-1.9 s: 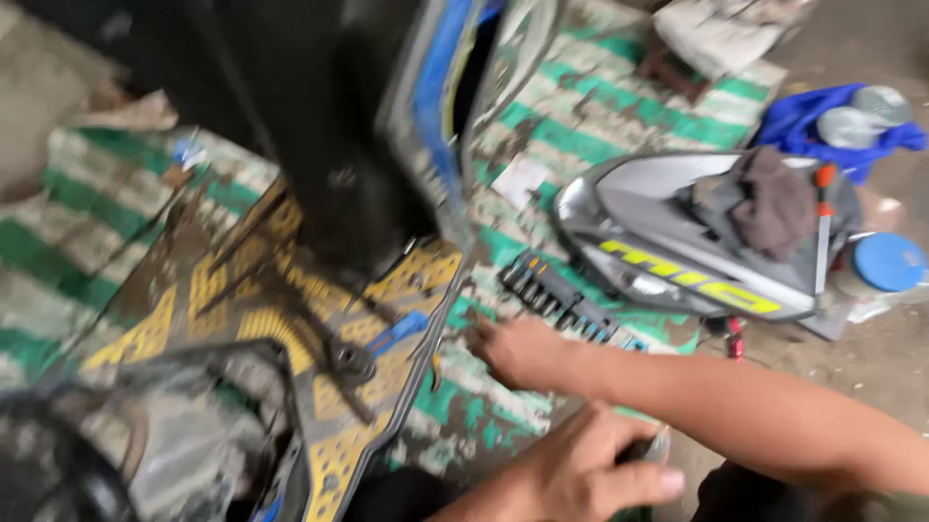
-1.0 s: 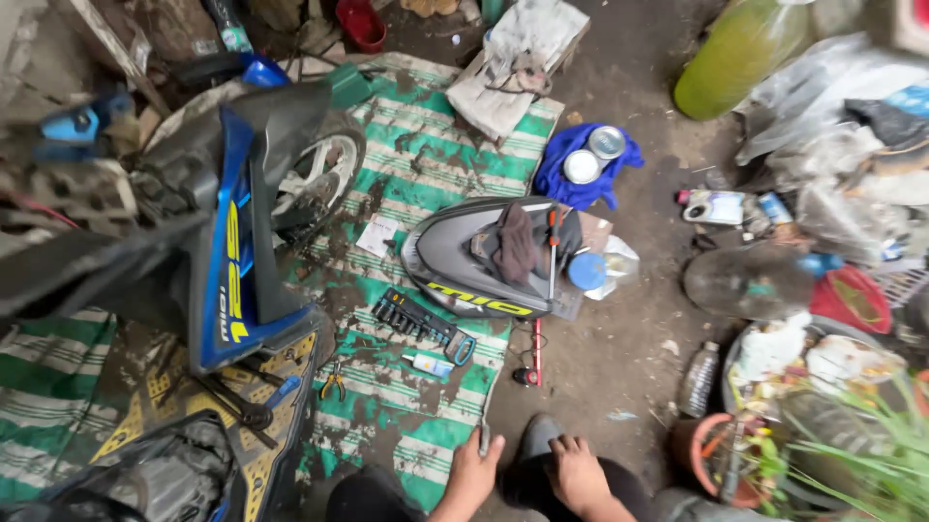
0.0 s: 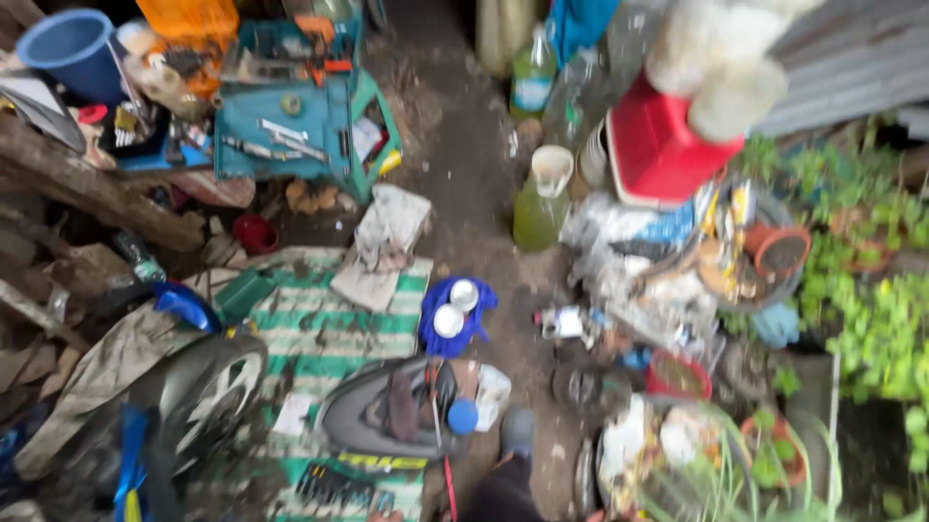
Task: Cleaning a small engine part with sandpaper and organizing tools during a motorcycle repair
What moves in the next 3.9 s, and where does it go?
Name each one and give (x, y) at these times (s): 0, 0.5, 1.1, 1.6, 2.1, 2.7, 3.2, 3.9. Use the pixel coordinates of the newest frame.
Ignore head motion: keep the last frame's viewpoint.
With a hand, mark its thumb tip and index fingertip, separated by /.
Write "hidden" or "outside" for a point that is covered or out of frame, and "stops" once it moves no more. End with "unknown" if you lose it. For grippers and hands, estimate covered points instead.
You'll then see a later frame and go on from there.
small grey metal brake pad: (393, 488) (443, 400) (431, 417) (416, 362) (391, 301) (365, 233) (348, 192) (320, 139)
left hand: (416, 465)/(399, 475) (461, 408)/(449, 406) (448, 407)/(427, 404) (426, 351)/(413, 364) (417, 283)/(407, 296) (371, 220)/(378, 237) (350, 174)/(352, 194) (323, 135)/(314, 141)
right hand: (623, 473)/(607, 490) (612, 422)/(616, 422) (604, 271)/(601, 277) (567, 260)/(571, 264) (512, 196)/(514, 200) (461, 173)/(457, 173) (381, 127)/(383, 132) (405, 139)/(407, 144)

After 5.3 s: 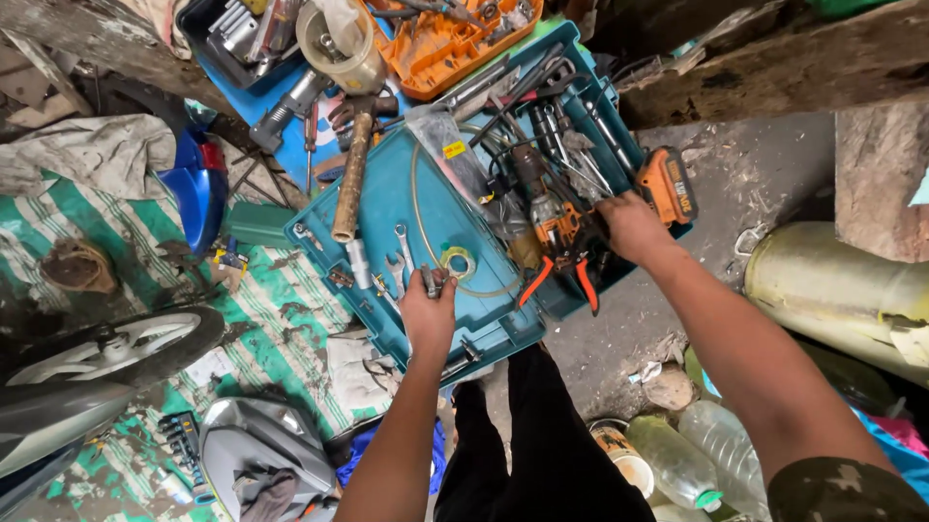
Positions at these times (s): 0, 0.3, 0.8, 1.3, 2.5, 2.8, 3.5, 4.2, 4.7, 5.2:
small grey metal brake pad: (433, 281) (439, 294) (393, 445) outside (458, 481) (386, 404) (398, 366) (406, 338) (387, 331) (367, 322)
dark worn brake pad: hidden hidden hidden hidden hidden hidden (287, 357) (287, 357) (272, 312) (268, 301)
blue-handled wire brush: hidden hidden hidden hidden hidden hidden hidden (385, 309) (404, 313) (421, 316)
orange cordless impact driver: (610, 207) (604, 222) (579, 240) stops
left hand: (454, 281)/(440, 288) (461, 295)/(442, 300) (411, 436)/(404, 439) (416, 518)/(417, 518) (477, 488)/(469, 476) (388, 396)/(396, 385) (417, 328)/(407, 323) (413, 321)/(407, 323) unknown
right hand: (613, 227)/(597, 211) (607, 237)/(592, 216) (663, 388)/(685, 366) (541, 388)/(542, 364) (513, 398)/(520, 394) (426, 357)/(420, 346) (344, 275)/(350, 276) (387, 311)/(388, 313) (274, 307)/(272, 309) (283, 295)/(277, 295)

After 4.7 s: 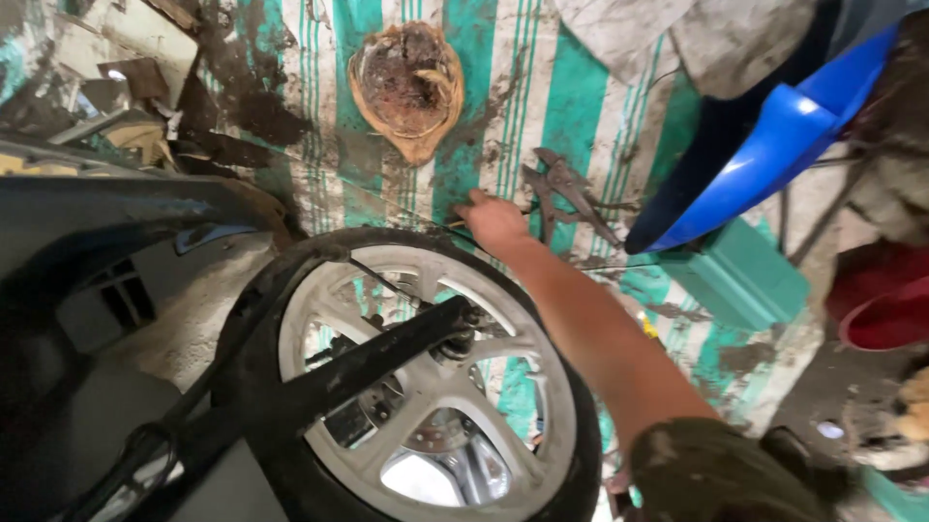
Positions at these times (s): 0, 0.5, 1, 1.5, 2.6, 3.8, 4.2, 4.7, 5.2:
dark worn brake pad: (457, 220) (496, 260) outside hidden hidden hidden hidden hidden hidden
right hand: (470, 223)/(463, 219) (522, 272)/(511, 254) outside outside unknown

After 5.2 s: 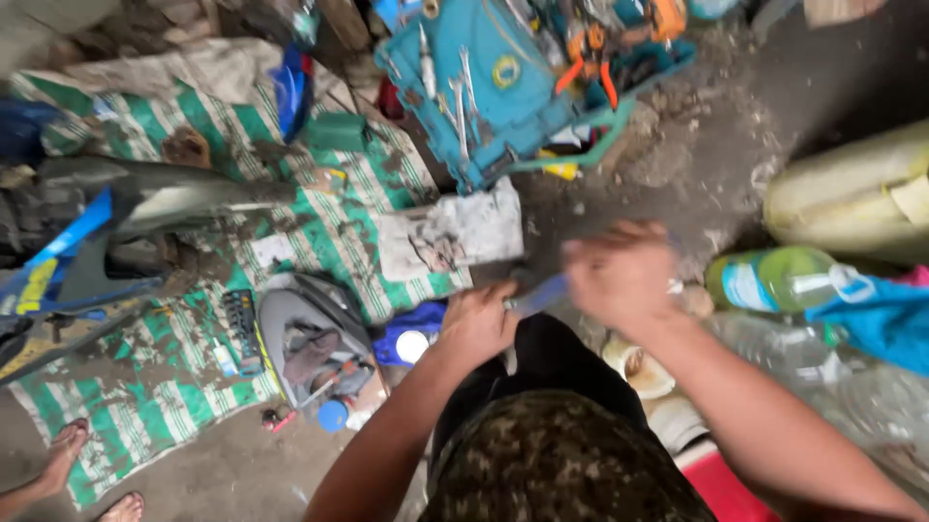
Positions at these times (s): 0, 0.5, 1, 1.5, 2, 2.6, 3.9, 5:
small grey metal brake pad: (512, 303) (505, 308) (503, 315) (503, 305) (504, 294) (501, 283) (515, 284) (510, 260)
blue-handled wire brush: (555, 290) (610, 273) (586, 283) (510, 321) (644, 271) (620, 243) (581, 263) (666, 234)
left hand: (522, 314)/(515, 293) (507, 309)/(505, 298) (501, 322)/(502, 305) (501, 315)/(502, 301) (506, 305)/(503, 292) (504, 294)/(499, 282) (513, 290)/(517, 271) (529, 251)/(533, 244)
right hand: (570, 246)/(595, 273) (615, 249)/(633, 275) (598, 267)/(628, 290) (548, 278)/(576, 283) (657, 253)/(665, 276) (619, 227)/(637, 253) (592, 232)/(608, 258) (677, 214)/(684, 254)

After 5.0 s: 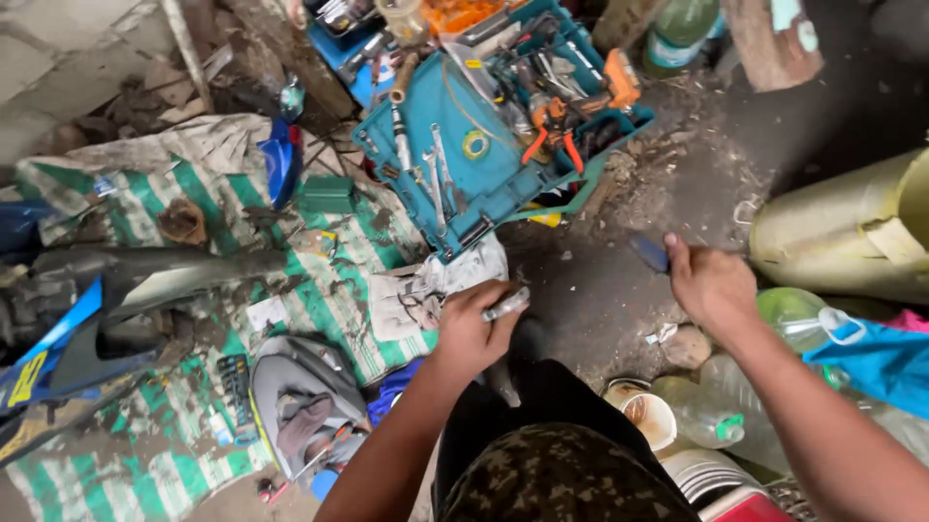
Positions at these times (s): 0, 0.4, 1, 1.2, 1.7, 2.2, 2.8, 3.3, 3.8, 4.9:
small grey metal brake pad: (505, 304) (518, 304) (527, 309) (500, 281) (484, 280) (499, 278) (491, 297) (493, 291) stops
blue-handled wire brush: (656, 257) (634, 311) (533, 278) (564, 283) (544, 237) (486, 297) (626, 245) (558, 249) (554, 255) (540, 270)
left hand: (523, 294)/(526, 286) (527, 300)/(530, 279) (519, 289)/(523, 278) (508, 284)/(506, 276) (494, 279)/(491, 265) (500, 293)/(499, 289) (497, 296)/(493, 279) (501, 304)/(504, 285) (506, 294)/(508, 280) (506, 290)/(510, 281)
right hand: (664, 238)/(677, 274) (640, 351)/(640, 319) (572, 334)/(557, 284) (577, 346)/(567, 298) (560, 314)/(546, 270) (557, 314)/(543, 297) (643, 258)/(636, 239) (559, 236)/(591, 249) (568, 230)/(591, 238) (558, 231)/(584, 240)

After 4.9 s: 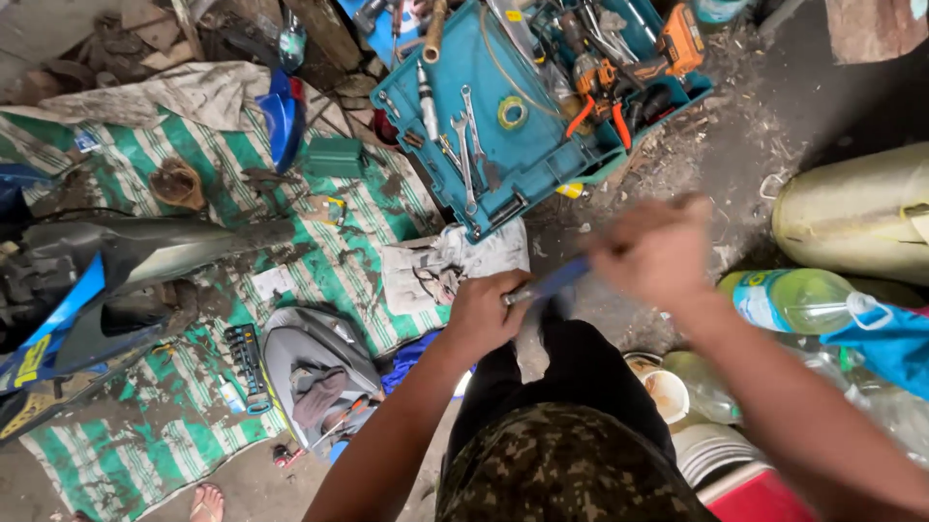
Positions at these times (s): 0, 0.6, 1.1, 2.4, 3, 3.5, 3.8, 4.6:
small grey metal brake pad: (520, 294) (527, 300) (538, 302) (499, 258) (512, 236) (498, 247) (497, 287) (495, 267)
blue-handled wire brush: (566, 274) (629, 262) (595, 273) (601, 40) (601, 40) (601, 40) (601, 40) hidden
piece of sandpaper: hidden hidden hidden (595, 165) (606, 180) (593, 252) (584, 292) (547, 279)
left hand: (530, 296)/(533, 284) (535, 301)/(534, 284) (542, 308)/(549, 291) (519, 261)/(512, 254) (553, 235)/(535, 230) (570, 252)/(530, 253) (546, 287)/(519, 295) (504, 270)/(501, 259)
right hand: (594, 235)/(621, 247) (632, 234)/(652, 253) (610, 250)/(635, 263) (597, 172)/(603, 173) (635, 192)/(645, 172) (652, 260)/(643, 227) (623, 291)/(620, 286) (543, 298)/(545, 270)

